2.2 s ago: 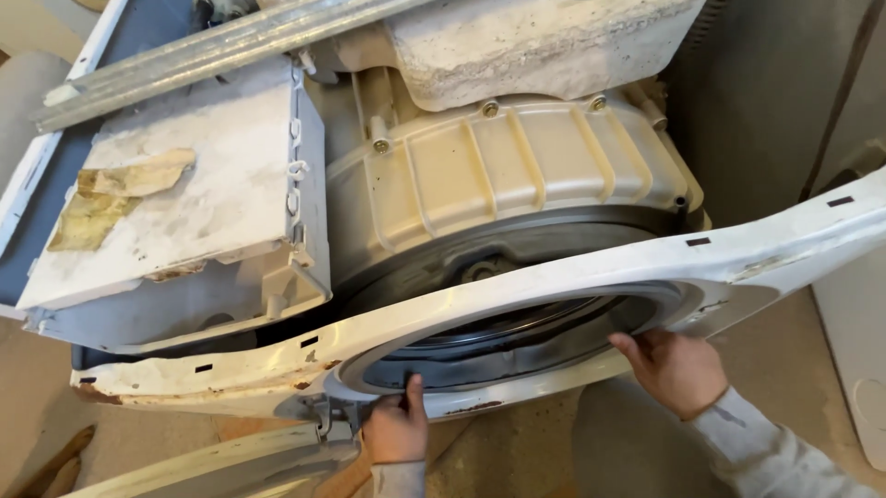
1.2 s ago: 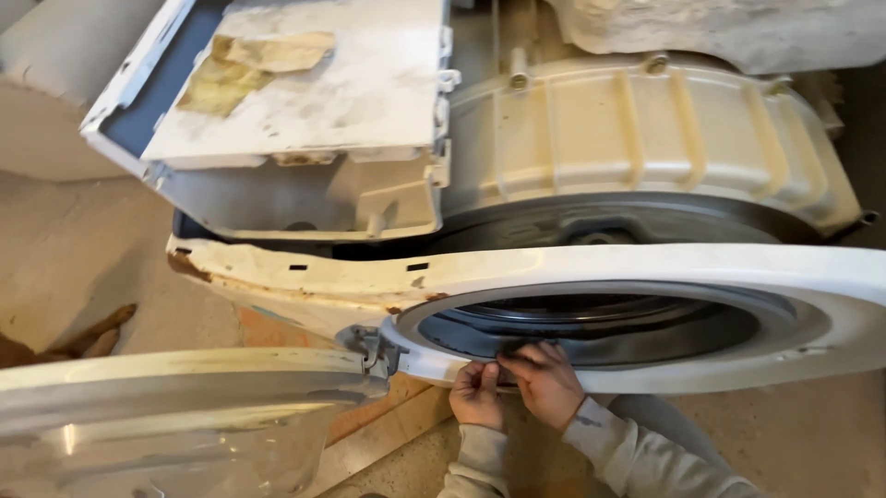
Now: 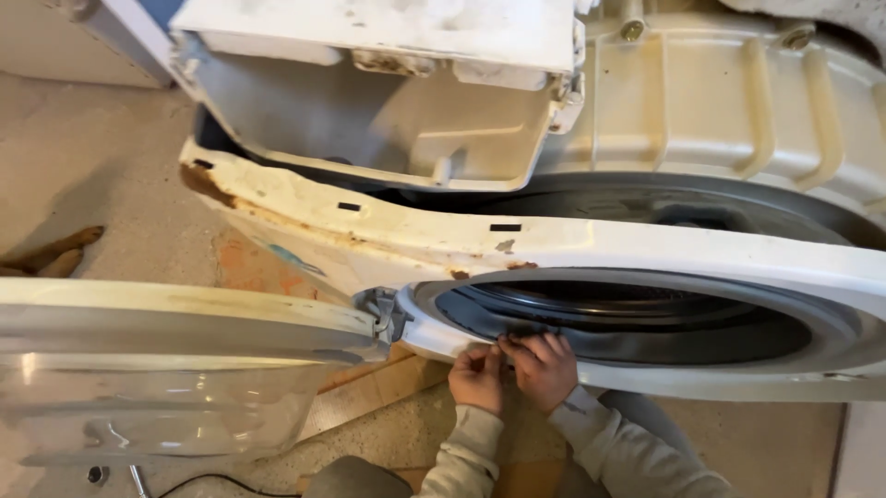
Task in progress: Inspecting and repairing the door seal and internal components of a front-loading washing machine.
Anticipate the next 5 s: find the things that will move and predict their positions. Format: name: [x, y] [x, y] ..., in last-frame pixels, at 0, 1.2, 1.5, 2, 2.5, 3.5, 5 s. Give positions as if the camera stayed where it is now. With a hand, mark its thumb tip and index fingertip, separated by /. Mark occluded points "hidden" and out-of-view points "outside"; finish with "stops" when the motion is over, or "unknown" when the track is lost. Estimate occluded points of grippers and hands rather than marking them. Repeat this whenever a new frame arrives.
grey rubber door seal: [637, 321] [630, 304] [631, 302] [632, 304] [637, 306] [648, 281] [633, 285]
left hand: [493, 348]/[491, 353] [497, 334]/[498, 341] [501, 329]/[493, 343] [503, 332]/[493, 338] [504, 332]/[499, 345] [511, 328]/[497, 327] [504, 329]/[501, 336]
right hand: [511, 352]/[501, 338] [521, 346]/[519, 338] [523, 343]/[522, 335] [519, 342]/[523, 334] [519, 340]/[524, 333] [515, 339]/[523, 342] [516, 346]/[516, 339]

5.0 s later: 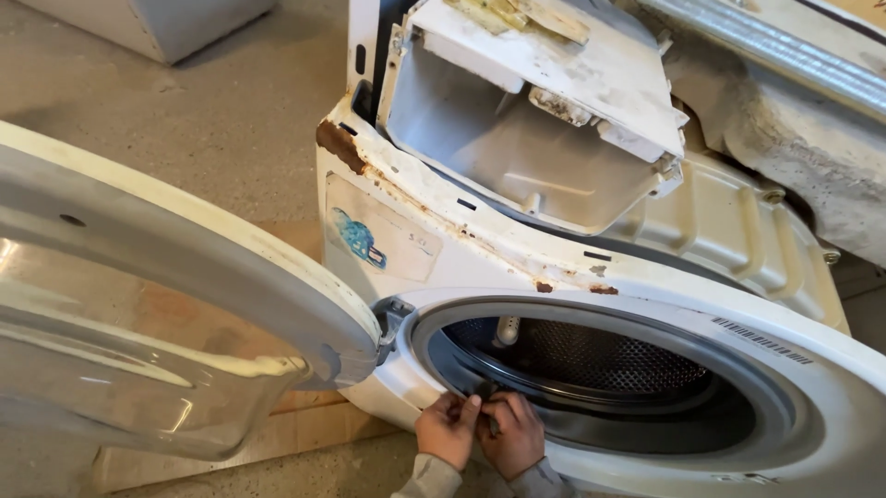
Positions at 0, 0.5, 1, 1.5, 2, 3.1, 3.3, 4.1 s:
grey rubber door seal: [598, 379] [593, 381] [595, 378] [598, 378] [597, 378] [590, 378] [591, 371] [571, 373]
left hand: [474, 397]/[466, 405] [477, 398]/[466, 410] [494, 419]/[495, 426] [491, 413]/[482, 417] [493, 416]/[495, 429] [488, 417]/[490, 417] [490, 414]/[488, 410] [509, 418]/[507, 421]
right hand: [482, 416]/[486, 408] [486, 419]/[489, 412] [503, 427]/[502, 414] [507, 424]/[501, 410] [505, 421]/[500, 408] [500, 418]/[501, 410] [506, 423]/[508, 417] [557, 433]/[553, 436]

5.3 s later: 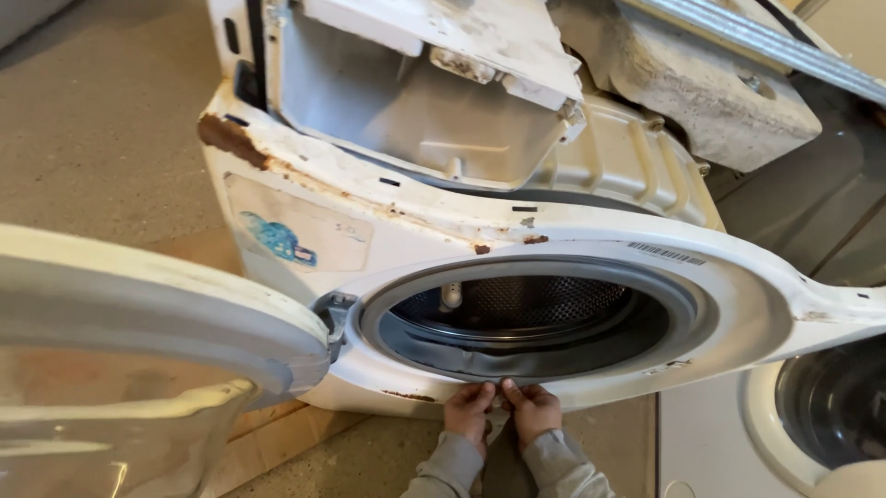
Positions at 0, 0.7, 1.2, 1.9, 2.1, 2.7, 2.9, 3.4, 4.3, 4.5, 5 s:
grey rubber door seal: [526, 321] [523, 324] [529, 317] [514, 329] [511, 328] [511, 329] [519, 330] [519, 335] [506, 336] [511, 337] [530, 333]
small translucent plastic strip: [496, 421] [500, 417] [507, 399] hidden hidden hidden hidden hidden hidden hidden hidden
left hand: [492, 387]/[493, 390] [489, 383]/[491, 383] [491, 380]/[487, 381] [487, 379]/[485, 386] [487, 377]/[486, 387] [416, 366]/[413, 383] [408, 360]/[393, 367] [427, 371]/[427, 380] [458, 377]/[456, 384] [435, 371]/[430, 389] [425, 349]/[418, 372]
right hand: [508, 381]/[506, 391] [514, 383]/[514, 389] [524, 380]/[524, 385] [535, 387]/[529, 390] [535, 386]/[535, 392] [536, 382]/[531, 389] [535, 376]/[514, 388] [529, 383]/[506, 390] [482, 383]/[471, 386] [502, 381]/[491, 388] [558, 373]/[533, 388]

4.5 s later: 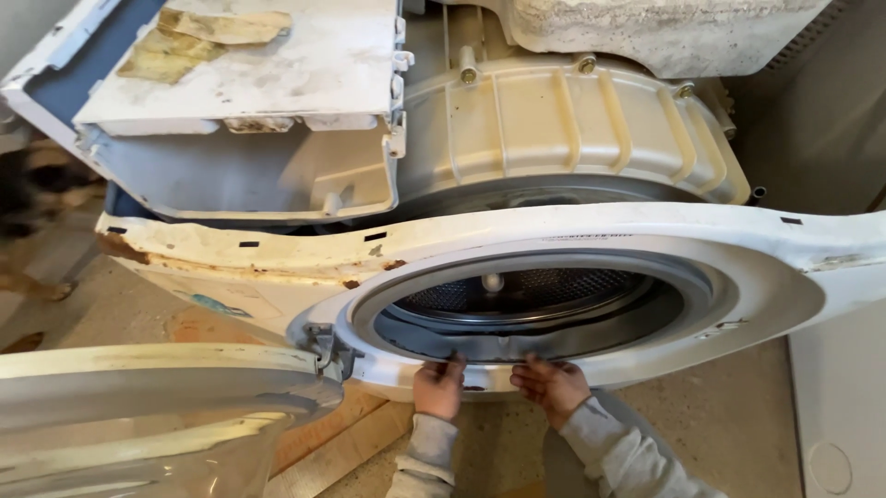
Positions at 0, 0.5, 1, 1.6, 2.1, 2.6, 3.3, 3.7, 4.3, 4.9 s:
grey rubber door seal: [530, 307] [539, 302] [535, 315] [517, 315] [493, 316] [487, 312] [506, 312] [517, 320] [543, 338] [535, 336]
left hand: [460, 355]/[461, 372] [424, 343]/[425, 365] [406, 363]/[401, 372] [430, 388]/[431, 367] [407, 365]/[402, 297] [413, 338]/[412, 277] [422, 347]/[437, 306] [421, 329]/[425, 314] [437, 288]/[456, 265] [488, 303]/[496, 291]
right hand: [533, 354]/[526, 361] [592, 335]/[575, 353] [613, 357]/[602, 362] [583, 390]/[583, 375] [546, 379]/[551, 318] [551, 351]/[562, 289] [576, 344]/[556, 290] [582, 302]/[565, 273] [587, 285]/[567, 275] [591, 287]/[574, 283]

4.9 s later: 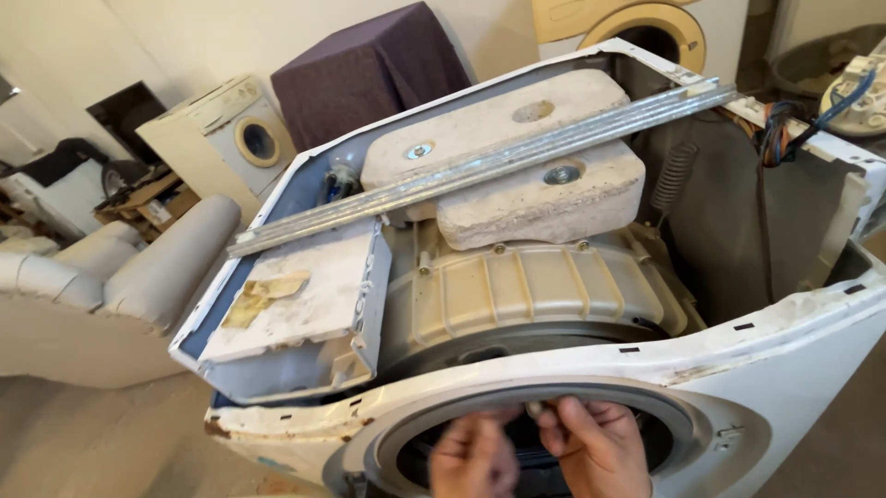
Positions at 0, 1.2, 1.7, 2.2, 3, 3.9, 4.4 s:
grey rubber door seal: [533, 450] [598, 403] [605, 413] [602, 413] [590, 401] [572, 414] [558, 418]
left hand: [483, 420]/[494, 409] outside/[505, 486] [547, 448]/[539, 431] [554, 457]/[539, 427] [545, 475]/[536, 449] [467, 464]/[465, 452] [493, 468]/[481, 463]
right hand: [574, 399]/[560, 395] outside/[562, 487] [554, 467]/[555, 428] [567, 478]/[560, 443] [572, 479]/[572, 450] [661, 444]/[661, 437] [619, 479]/[651, 446]

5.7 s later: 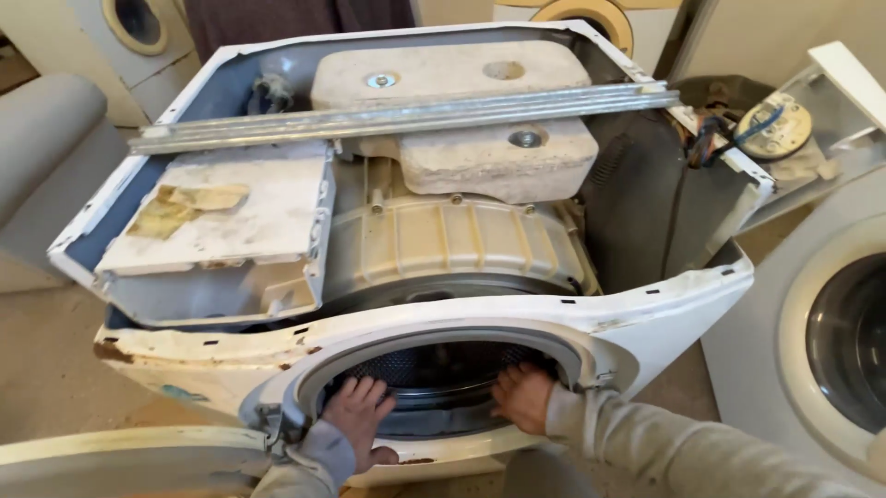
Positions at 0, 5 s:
grey rubber door seal: [438, 385] [452, 422]
right hand: [497, 413]/[505, 388] outside

